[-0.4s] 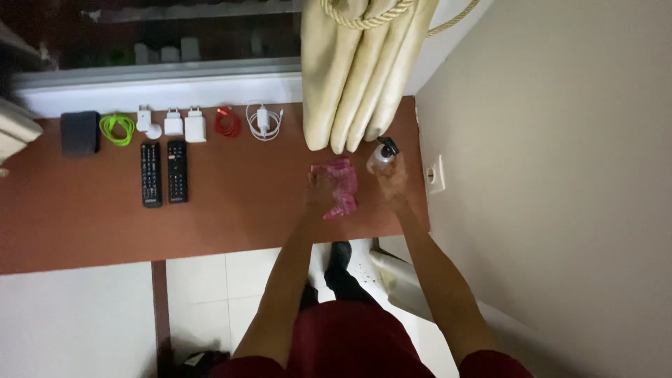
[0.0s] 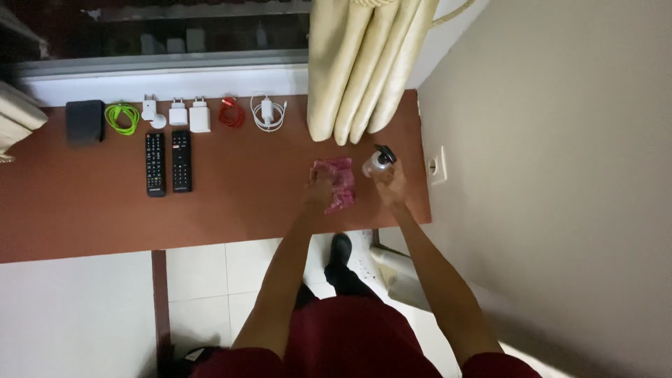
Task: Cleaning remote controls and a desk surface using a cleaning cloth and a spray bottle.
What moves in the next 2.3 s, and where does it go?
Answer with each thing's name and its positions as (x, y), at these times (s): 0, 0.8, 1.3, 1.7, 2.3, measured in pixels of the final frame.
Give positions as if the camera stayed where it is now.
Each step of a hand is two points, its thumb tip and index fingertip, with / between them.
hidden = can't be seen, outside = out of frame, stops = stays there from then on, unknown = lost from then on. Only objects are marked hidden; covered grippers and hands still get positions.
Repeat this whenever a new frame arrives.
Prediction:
pink cleaning cloth: (336, 183) (250, 216) (258, 227) (307, 222) (343, 196)
clear spray bottle with black nozzle: (378, 162) (252, 187) (245, 187) stops
left hand: (333, 191)/(331, 174) (249, 226)/(245, 206) (257, 238)/(259, 216) (303, 231)/(307, 217) (352, 207)/(347, 193)
right hand: (370, 172)/(382, 155) (271, 187)/(280, 168) (283, 193)/(298, 181) (335, 219)/(340, 194) (361, 230)/(369, 199)

